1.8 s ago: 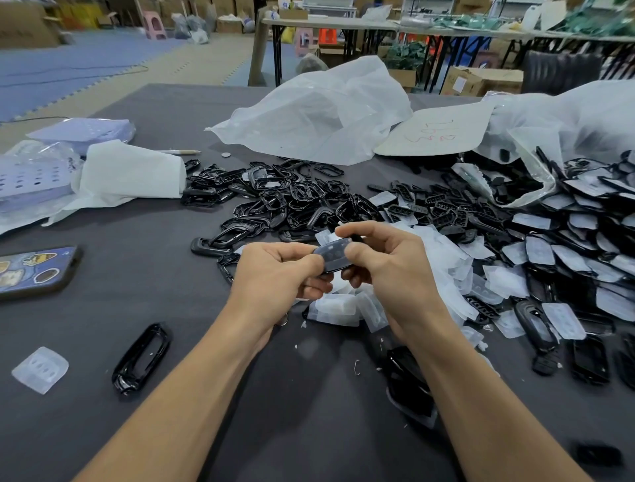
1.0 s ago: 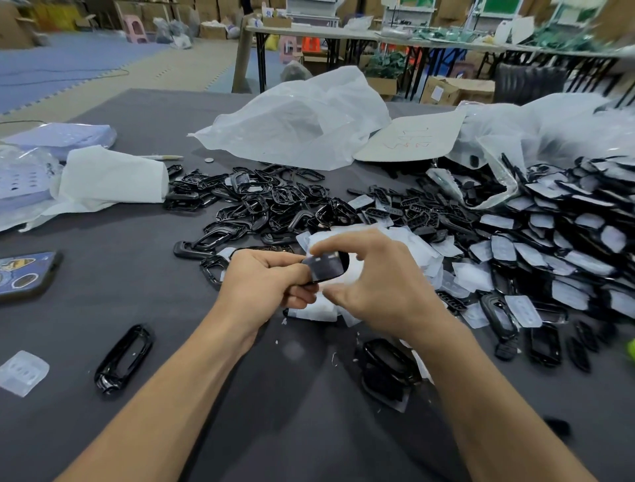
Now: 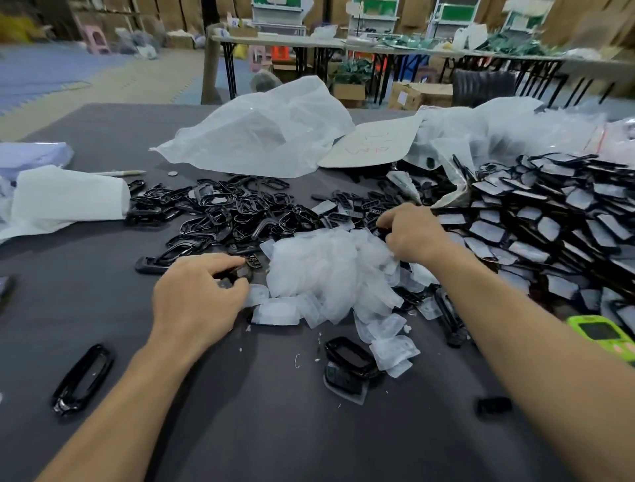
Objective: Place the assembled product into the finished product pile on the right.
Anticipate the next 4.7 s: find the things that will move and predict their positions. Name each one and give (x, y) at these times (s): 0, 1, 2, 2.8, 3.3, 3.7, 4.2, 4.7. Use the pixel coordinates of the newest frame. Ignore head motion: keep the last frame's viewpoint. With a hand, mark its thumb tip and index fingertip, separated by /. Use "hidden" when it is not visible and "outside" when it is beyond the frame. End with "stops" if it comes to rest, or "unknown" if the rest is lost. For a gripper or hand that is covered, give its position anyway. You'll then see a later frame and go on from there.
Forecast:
black plastic key fob shell: hidden (224, 256) (247, 250) (253, 240) (257, 260) (262, 260) (268, 258) (260, 259)
small black button insert: hidden (296, 246) (266, 253) (255, 256) (261, 262) hidden hidden hidden
left hand: (243, 274)/(246, 260) (220, 260)/(227, 244) (232, 259)/(235, 239) (236, 252)/(237, 227) (246, 263)/(251, 242) (259, 274)/(257, 245) (258, 260)/(264, 253) (256, 270)/(247, 252)
right hand: (396, 234)/(377, 223) (283, 249)/(282, 234) (274, 253)/(268, 242) (264, 248)/(265, 259) (268, 245)/(267, 261) (266, 246)/(271, 268) (279, 253)/(272, 262) (285, 254)/(265, 250)

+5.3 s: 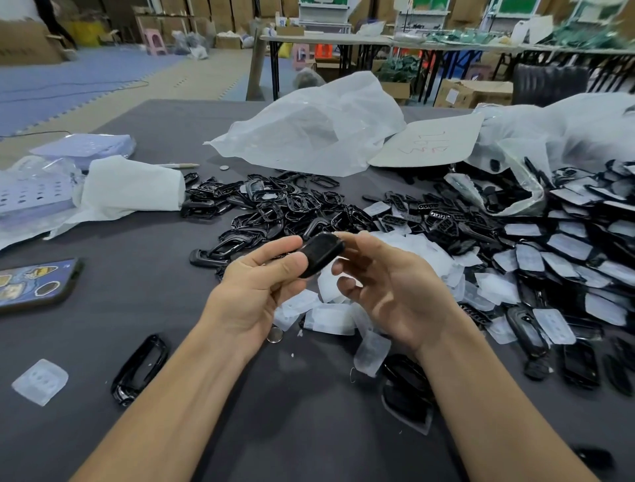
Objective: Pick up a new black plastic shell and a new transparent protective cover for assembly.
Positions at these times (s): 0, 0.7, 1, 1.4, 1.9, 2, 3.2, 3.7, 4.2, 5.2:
black plastic key fob shell: (317, 253) (324, 254) (294, 253) (275, 246) (283, 248) (282, 249) (295, 254) (304, 250) (312, 254) (328, 266)
transparent protective cover: hidden hidden hidden hidden hidden hidden (336, 255) (315, 269) (316, 267) (328, 263)
left hand: (305, 262)/(303, 241) (303, 240)/(330, 271) (288, 260)/(295, 258) (268, 248)/(263, 245) (273, 251)/(272, 246) (273, 251)/(271, 246) (293, 251)/(291, 235) (295, 253)/(297, 245) (305, 258)/(309, 248) (319, 269)/(327, 268)
right hand: (355, 238)/(329, 249) (338, 258)/(334, 244) (348, 261)/(333, 254) (322, 281)/(317, 280) (311, 301)/(302, 311) (311, 291)/(301, 304) (349, 259)/(343, 244) (326, 266)/(326, 260) (332, 260)/(332, 253) (343, 252)/(353, 246)

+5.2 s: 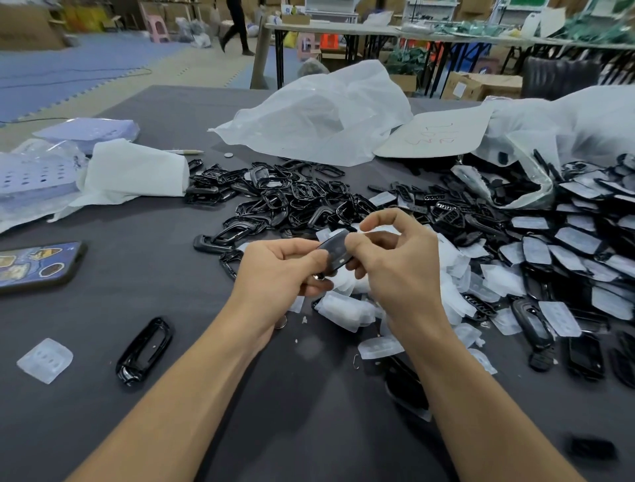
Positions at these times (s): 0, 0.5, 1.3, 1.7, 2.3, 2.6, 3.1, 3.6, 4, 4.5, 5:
black plastic key fob shell: (334, 252) (332, 260) (332, 263) (332, 256) (330, 256) (325, 251) (324, 253) (331, 251) (331, 251) (325, 253) (444, 233)
transparent protective cover: (334, 249) (334, 248) (329, 256) (329, 252) (328, 256) (325, 251) (324, 253) (329, 251) (329, 251) (322, 253) (442, 232)
left hand: (324, 256)/(333, 254) (324, 248)/(325, 230) (317, 250)/(324, 248) (316, 252)/(322, 251) (321, 249)/(323, 240) (313, 249)/(316, 243) (315, 250)/(318, 240) (308, 253)/(320, 248) (312, 260)/(325, 258) (303, 265)/(316, 266) (292, 236)/(300, 233)
right hand: (350, 239)/(360, 232) (334, 257)/(326, 255) (333, 252)/(326, 256) (332, 251)/(324, 247) (335, 263)/(326, 249) (329, 256)/(326, 241) (337, 245)/(327, 244) (351, 239)/(335, 241) (350, 238)/(335, 240) (322, 274)/(317, 232) (441, 249)/(439, 223)

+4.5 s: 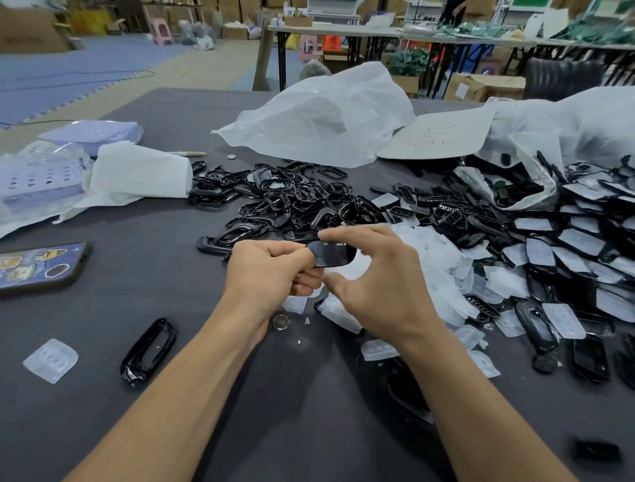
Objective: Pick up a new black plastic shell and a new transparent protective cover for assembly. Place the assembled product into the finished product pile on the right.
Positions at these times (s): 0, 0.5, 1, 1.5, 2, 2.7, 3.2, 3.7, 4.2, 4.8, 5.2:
black plastic key fob shell: (328, 253) (447, 234) hidden hidden hidden hidden hidden hidden hidden hidden hidden
transparent protective cover: (325, 253) (445, 233) hidden hidden hidden hidden hidden hidden hidden hidden hidden
black plastic key fob shell: hidden hidden hidden hidden (269, 238) (300, 234) (301, 237) (297, 232) (309, 238) (330, 238) (331, 249)
small black button insert: hidden hidden hidden (408, 212) (349, 237) (333, 240) (329, 244) (324, 233) (315, 251) hidden hidden
left hand: (306, 265)/(319, 267) (295, 237)/(304, 234) (290, 248)/(300, 249) (326, 278)/(320, 278) (267, 251)/(277, 224) (295, 237)/(289, 215) (297, 243)/(296, 232) (295, 240)/(293, 235) (306, 245)/(314, 233) (320, 253)/(323, 241) (310, 263)/(326, 250)
right hand: (325, 275)/(320, 233) (444, 250)/(442, 224) (447, 216)/(423, 202) (426, 216)/(417, 207) (357, 228)/(344, 215) (335, 238)/(327, 231) (340, 244)/(330, 235) (330, 237)/(335, 232) (327, 263)/(319, 263) (329, 245)/(330, 260) (337, 261)/(328, 244)

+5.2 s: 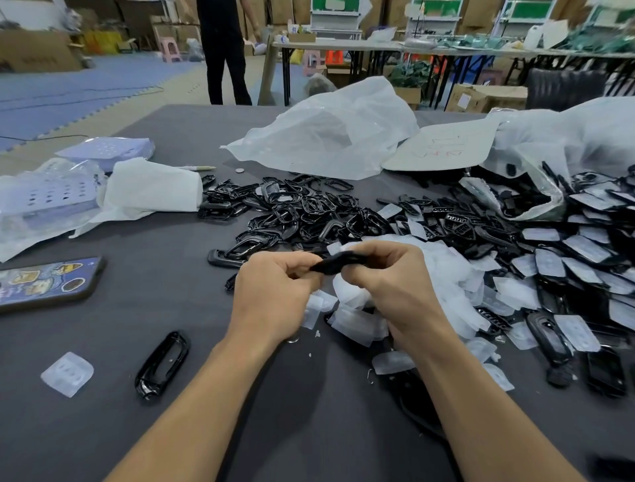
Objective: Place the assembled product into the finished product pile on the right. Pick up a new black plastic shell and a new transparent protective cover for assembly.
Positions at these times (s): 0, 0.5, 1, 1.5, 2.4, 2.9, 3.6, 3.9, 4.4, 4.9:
black plastic key fob shell: (339, 261) (323, 263) (323, 259) (257, 238) (315, 275) (318, 275) (319, 280) (327, 282) (328, 283) (329, 273)
transparent protective cover: hidden hidden hidden (309, 312) (331, 255) (349, 253) (329, 283) (330, 282) (325, 271) (326, 267)
left hand: (318, 276)/(334, 263) (311, 261)/(309, 247) (321, 265)/(333, 249) (254, 242)/(248, 233) (311, 275)/(329, 269) (313, 279)/(325, 271) (322, 280)/(333, 266) (327, 284)/(340, 276) (321, 293)/(339, 276) (324, 275)/(337, 261)
right hand: (345, 273)/(336, 257) (352, 288)/(323, 269) (329, 280)/(345, 267) (297, 324)/(288, 313) (336, 259)/(337, 257) (355, 239)/(358, 248) (328, 272)/(326, 266) (320, 265)/(330, 264) (321, 262)/(337, 271) (336, 266)/(336, 269)

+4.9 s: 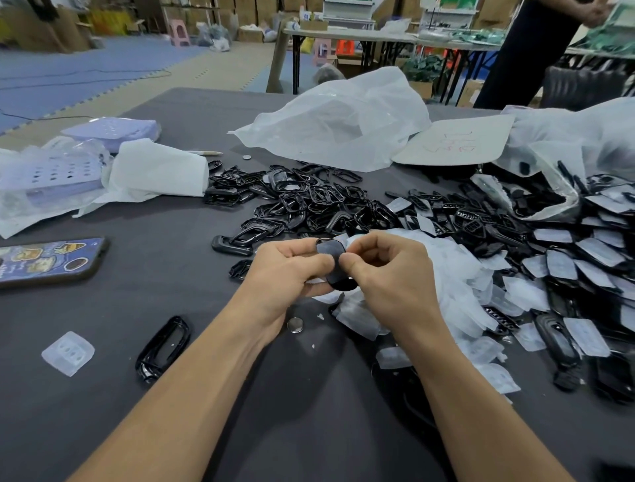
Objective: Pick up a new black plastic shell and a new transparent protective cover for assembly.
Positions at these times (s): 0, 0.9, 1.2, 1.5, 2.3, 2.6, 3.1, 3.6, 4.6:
left hand: (331, 266)/(345, 253) (324, 270)/(343, 255) (322, 258)/(330, 255) (318, 254)/(327, 250) (316, 245)/(319, 240) (330, 263)/(335, 251) (324, 258)/(325, 244) (326, 257)/(330, 248) (296, 252)/(301, 232)
right hand: (343, 257)/(344, 260) (344, 261)/(340, 259) (342, 264)/(338, 263) (338, 261)/(332, 260) (341, 256)/(339, 242) (346, 265)/(334, 249) (349, 250)/(339, 251) (334, 273)/(334, 236) (431, 225)/(418, 225)

